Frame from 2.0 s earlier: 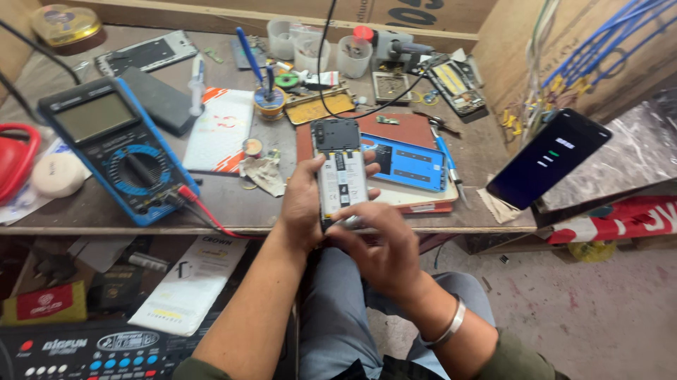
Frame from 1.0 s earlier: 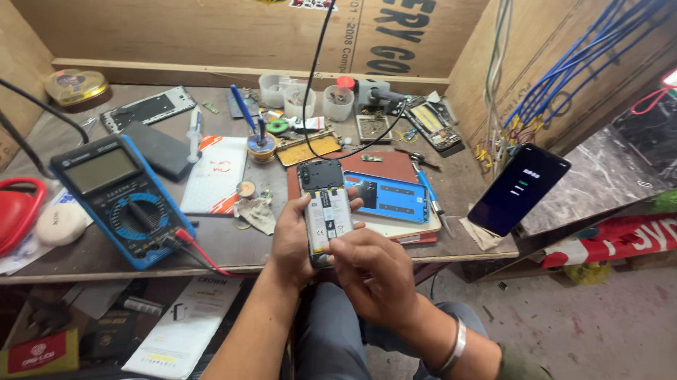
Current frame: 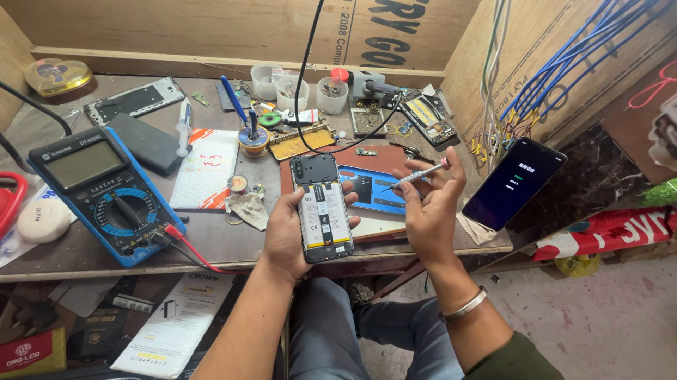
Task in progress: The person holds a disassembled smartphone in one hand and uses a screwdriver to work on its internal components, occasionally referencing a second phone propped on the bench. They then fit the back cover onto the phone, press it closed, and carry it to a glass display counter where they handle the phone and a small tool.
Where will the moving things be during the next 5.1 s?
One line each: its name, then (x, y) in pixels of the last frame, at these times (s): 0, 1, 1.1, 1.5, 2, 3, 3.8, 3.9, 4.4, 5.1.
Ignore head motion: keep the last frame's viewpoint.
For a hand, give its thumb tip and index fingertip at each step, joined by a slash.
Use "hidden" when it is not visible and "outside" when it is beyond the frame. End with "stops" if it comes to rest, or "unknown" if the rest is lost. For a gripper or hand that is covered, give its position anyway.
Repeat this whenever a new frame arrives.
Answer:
silver precision screwdriver with pink cap: (416, 176) (399, 205) (386, 218) (378, 221) (375, 222) (367, 233) (360, 241) (362, 239) (381, 220) (452, 198)
right hand: (403, 184)/(448, 148) (391, 214)/(439, 175) (379, 228)/(422, 186) (368, 230)/(408, 190) (367, 232)/(406, 189) (351, 246)/(372, 212) (360, 242)/(378, 225) (357, 246)/(380, 226) (371, 231)/(413, 192) (441, 206)/(484, 176)

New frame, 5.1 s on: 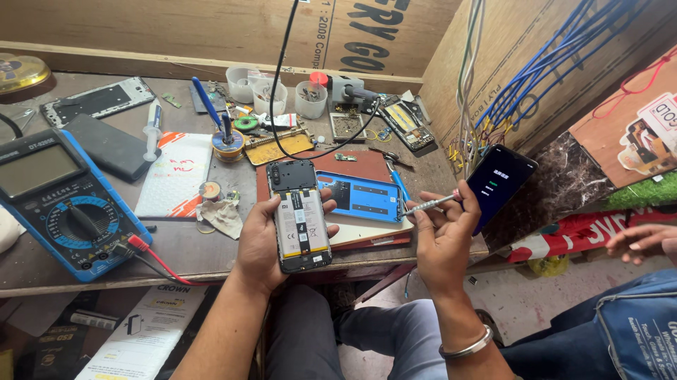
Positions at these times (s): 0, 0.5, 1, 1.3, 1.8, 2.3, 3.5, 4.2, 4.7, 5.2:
silver precision screwdriver with pink cap: (429, 205) (416, 195) (393, 171) (406, 169) (398, 173) (394, 178) (359, 218) stops
right hand: (419, 213)/(460, 183) (403, 203)/(452, 173) (381, 176)/(386, 162) (393, 172)/(397, 165) (380, 183)/(434, 138) (378, 187)/(417, 145) (349, 227)/(386, 183) stops

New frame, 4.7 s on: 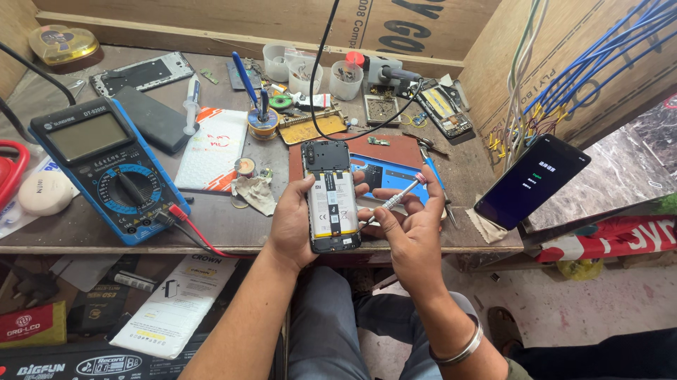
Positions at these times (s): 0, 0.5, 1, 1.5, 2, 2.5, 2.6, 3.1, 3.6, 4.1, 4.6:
silver precision screwdriver with pink cap: (391, 202) (393, 203) (394, 206) (375, 231) (403, 209) (385, 202) (385, 203) (384, 202) (367, 217) (370, 216) (372, 214)
right hand: (379, 209)/(423, 167) (381, 209)/(424, 170) (374, 218)/(426, 175) (358, 239)/(365, 224) (381, 216)/(388, 200) (371, 215)/(427, 164) (372, 215)/(427, 165) (371, 215)/(423, 167) (353, 231)/(383, 196) (384, 212)/(394, 198) (387, 206)/(401, 193)

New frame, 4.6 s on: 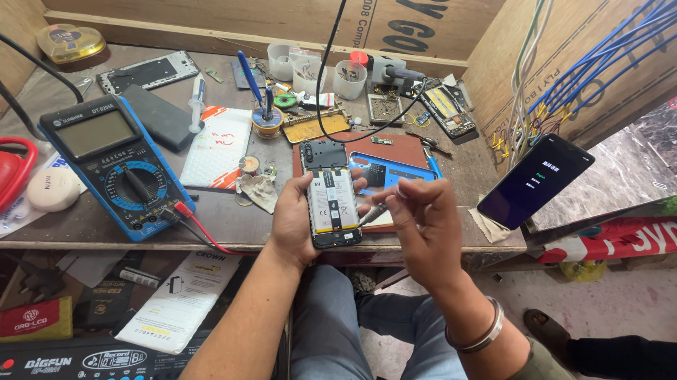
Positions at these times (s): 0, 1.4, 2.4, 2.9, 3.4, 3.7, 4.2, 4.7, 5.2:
silver precision screwdriver with pink cap: (376, 212) (426, 178) (422, 148) (400, 211) (399, 213) (398, 213) (400, 213) (381, 231) (388, 219)
right hand: (390, 205)/(405, 192) (409, 191)/(463, 153) (406, 157)/(453, 113) (389, 225)/(433, 178) (389, 222)/(429, 182) (389, 221)/(428, 181) (391, 221)/(436, 180) (396, 235)/(409, 221) (402, 227)/(419, 210)

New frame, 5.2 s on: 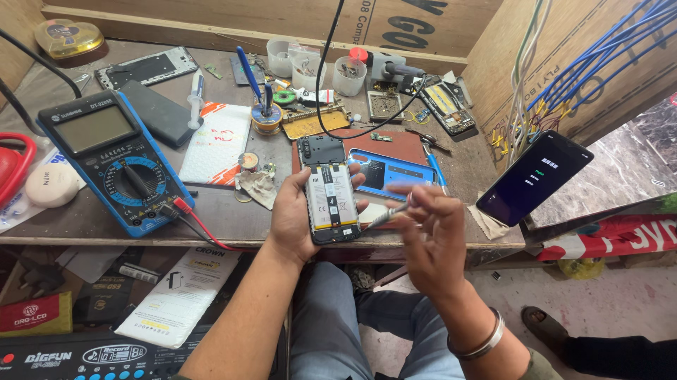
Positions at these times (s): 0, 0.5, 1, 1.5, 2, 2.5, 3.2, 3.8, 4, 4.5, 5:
silver precision screwdriver with pink cap: (387, 215) (386, 217) (424, 182) (424, 158) (428, 166) (381, 198) (387, 206) (384, 207) (384, 207) (378, 214) (368, 223)
right hand: (402, 223)/(418, 206) (401, 226)/(420, 212) (408, 194)/(461, 156) (414, 168)/(456, 128) (413, 179)/(469, 139) (368, 215)/(413, 169) (371, 223)/(418, 178) (369, 224)/(417, 178) (369, 224)/(417, 177) (366, 230)/(411, 189) (356, 238)/(390, 205)

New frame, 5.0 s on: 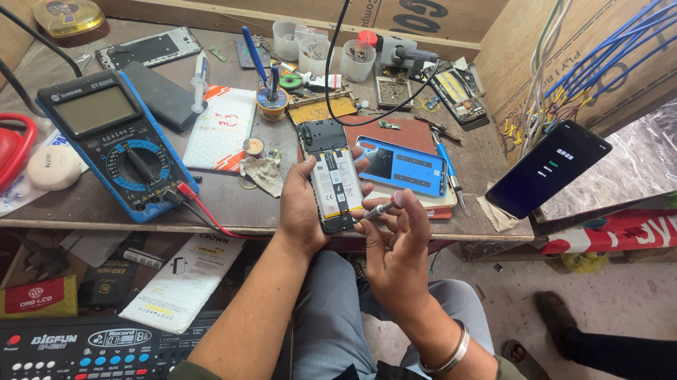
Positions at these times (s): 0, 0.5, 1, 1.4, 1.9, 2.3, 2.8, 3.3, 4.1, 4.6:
silver precision screwdriver with pink cap: (377, 212) (390, 204) (381, 211) (380, 208) (373, 217) (377, 219) (381, 213) (463, 179) (486, 173) (495, 169)
right hand: (364, 227)/(401, 194) (375, 217)/(430, 179) (364, 222)/(412, 195) (363, 222)/(410, 193) (358, 238)/(394, 211) (386, 218)/(407, 208) (390, 207)/(415, 199) (445, 188)/(516, 161) (471, 182)/(522, 150) (480, 177)/(545, 147)

